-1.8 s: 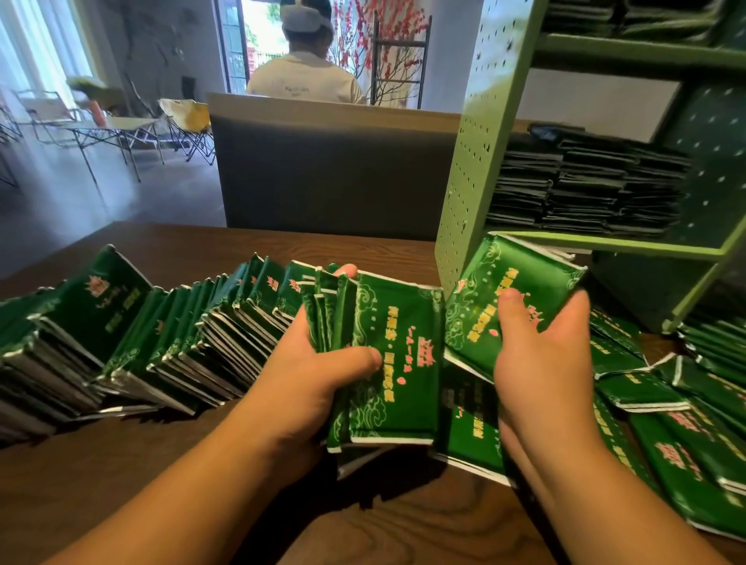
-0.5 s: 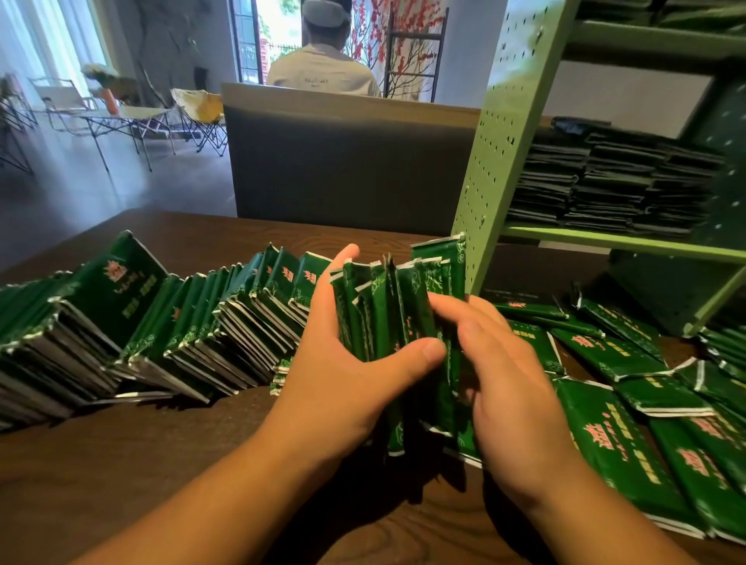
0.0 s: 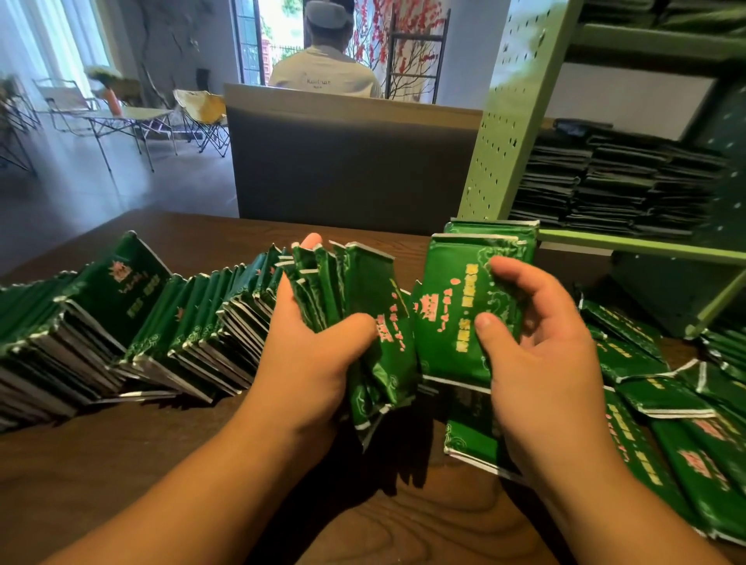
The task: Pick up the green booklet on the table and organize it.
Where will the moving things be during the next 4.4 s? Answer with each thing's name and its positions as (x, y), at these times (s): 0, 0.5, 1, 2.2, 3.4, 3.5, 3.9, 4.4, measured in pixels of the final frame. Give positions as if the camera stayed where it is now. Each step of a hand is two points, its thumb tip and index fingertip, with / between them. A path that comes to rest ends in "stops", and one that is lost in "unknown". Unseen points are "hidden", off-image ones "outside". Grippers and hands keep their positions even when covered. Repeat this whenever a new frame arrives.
stack of green booklets: (396, 326) (404, 321) (409, 337) (387, 330) (414, 376) (418, 383) stops
left hand: (380, 327)/(356, 252) (373, 317)/(320, 213) (410, 329)/(358, 233) (385, 319)/(366, 286) (372, 295)/(402, 267) (381, 291)/(382, 270) (383, 325)/(403, 280) (385, 319)/(411, 285)
right hand: (474, 314)/(486, 260) (450, 321)/(511, 242) (437, 332)/(469, 269) (513, 284)/(546, 243) (402, 406)/(439, 270) (416, 382)/(444, 273) (444, 382)/(461, 255) (463, 379)/(426, 284)

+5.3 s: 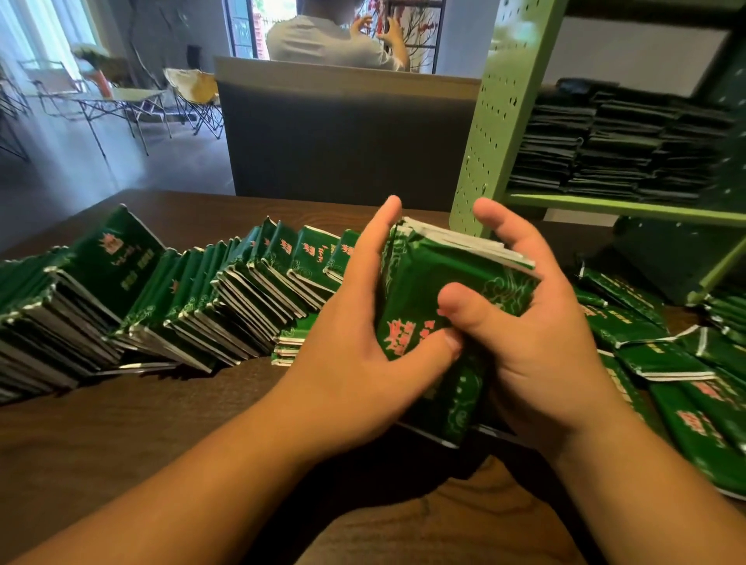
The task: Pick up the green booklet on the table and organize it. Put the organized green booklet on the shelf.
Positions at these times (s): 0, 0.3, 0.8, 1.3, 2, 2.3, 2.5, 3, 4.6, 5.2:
stack of green booklets: (449, 320) (435, 278) outside outside outside outside outside outside outside outside
left hand: (458, 336)/(400, 198) (436, 267)/(374, 152) outside unknown
right hand: (424, 306)/(469, 205) (448, 287)/(474, 200) outside unknown

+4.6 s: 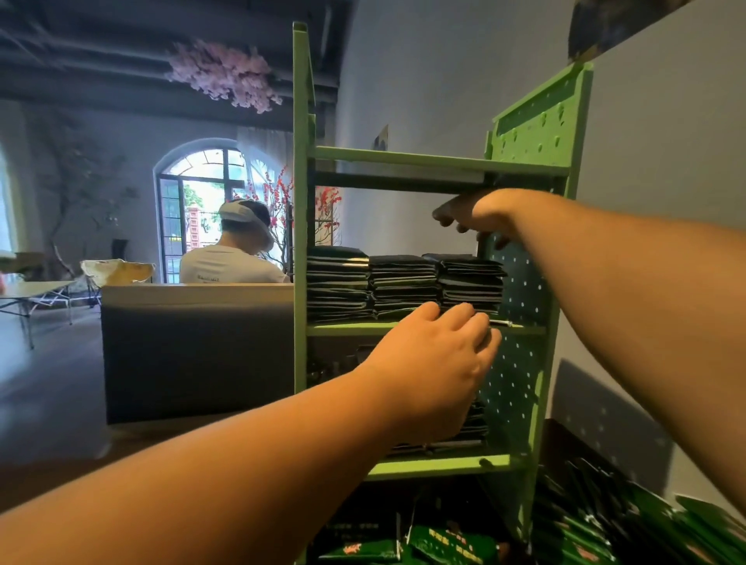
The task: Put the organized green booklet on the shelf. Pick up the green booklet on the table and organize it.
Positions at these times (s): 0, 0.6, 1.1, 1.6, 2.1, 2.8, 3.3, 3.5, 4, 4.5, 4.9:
stack of green booklets: hidden hidden hidden hidden (651, 528) (651, 528) (670, 536) (678, 533) (508, 519) outside outside
left hand: (468, 375)/(494, 319) (480, 394)/(502, 325) (490, 390)/(500, 335) (505, 352)/(502, 324) (541, 408)/(528, 405) outside outside outside outside outside outside

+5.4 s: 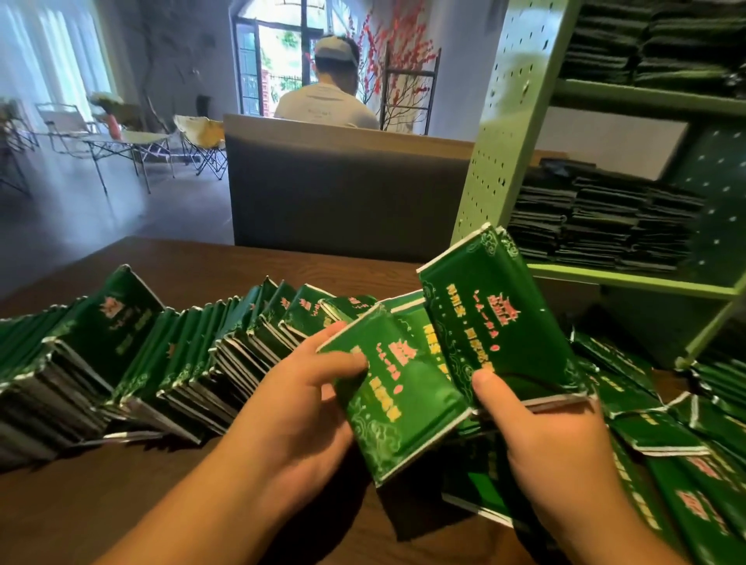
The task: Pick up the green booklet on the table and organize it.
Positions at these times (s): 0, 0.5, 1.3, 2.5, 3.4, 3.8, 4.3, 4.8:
stack of green booklets: (449, 355) (417, 358) (410, 377) (419, 373) (404, 360) (407, 365) (414, 369) (383, 375)
left hand: (373, 371)/(384, 328) (353, 325)/(363, 313) (420, 367)/(404, 329) (403, 371)/(395, 329) (381, 363)/(389, 329) (348, 346)/(388, 350) (422, 387)/(400, 293) (404, 389)/(387, 338)
right hand: (472, 375)/(483, 356) (448, 398)/(469, 330) (416, 446)/(421, 343) (422, 419)/(448, 352) (422, 432)/(431, 362) (464, 388)/(480, 352) (455, 417)/(446, 371) (436, 433)/(408, 373)

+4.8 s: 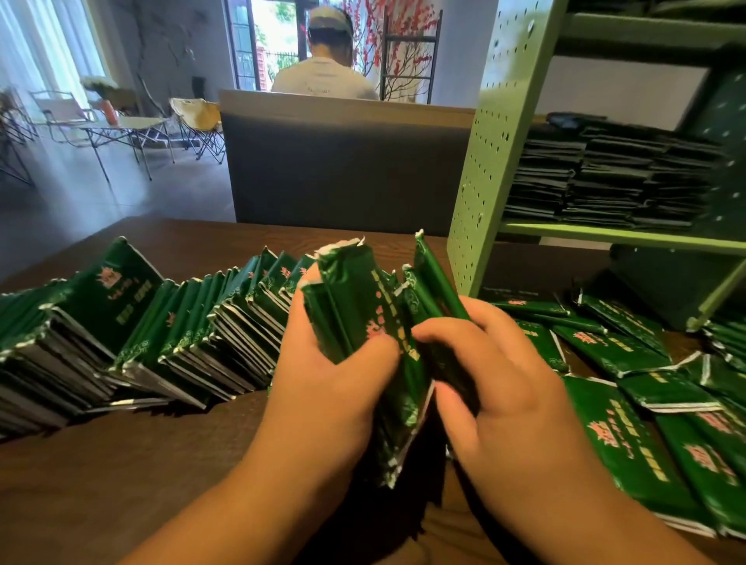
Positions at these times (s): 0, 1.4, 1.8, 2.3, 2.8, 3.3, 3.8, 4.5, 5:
stack of green booklets: (385, 338) (420, 353) (411, 362) (428, 331) (425, 347) (422, 343) (414, 354) (399, 345) (398, 357)
left hand: (403, 344)/(386, 296) (429, 349)/(414, 311) (416, 375)/(431, 336) (380, 337)/(376, 270) (438, 335)/(406, 293) (407, 359)/(399, 313) (422, 334)/(414, 302) (418, 356)/(388, 301) (424, 360)/(412, 307)
right hand: (439, 392)/(408, 330) (485, 308)/(457, 292) (466, 346)/(470, 299) (490, 331)/(503, 285) (457, 346)/(457, 301) (481, 333)/(483, 272) (442, 359)/(459, 296) (514, 315)/(557, 238) (440, 357)/(441, 331)

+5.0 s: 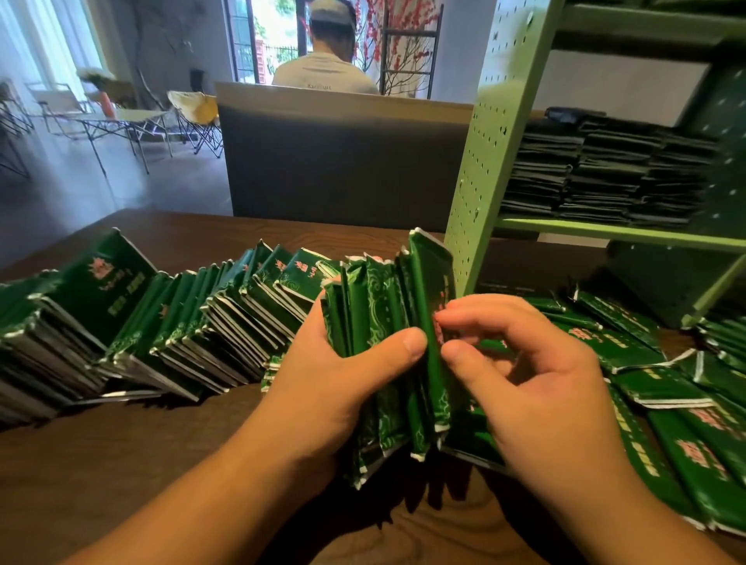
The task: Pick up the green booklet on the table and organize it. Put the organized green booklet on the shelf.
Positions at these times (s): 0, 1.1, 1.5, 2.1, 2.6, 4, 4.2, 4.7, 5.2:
stack of green booklets: (390, 350) (418, 398) (432, 340) (413, 378) (412, 367) (460, 233) (567, 150) outside hidden
left hand: (416, 353)/(405, 301) (387, 306)/(378, 271) (395, 317)/(372, 218) (386, 331)/(371, 260) (366, 323)/(380, 274) (460, 252)/(442, 213) (608, 131)/(547, 171) outside unknown
right hand: (433, 350)/(433, 323) (390, 434)/(421, 278) (398, 426)/(469, 269) (391, 469)/(437, 255) (388, 484)/(437, 258) (503, 317)/(632, 136) (574, 368)/(633, 161) unknown

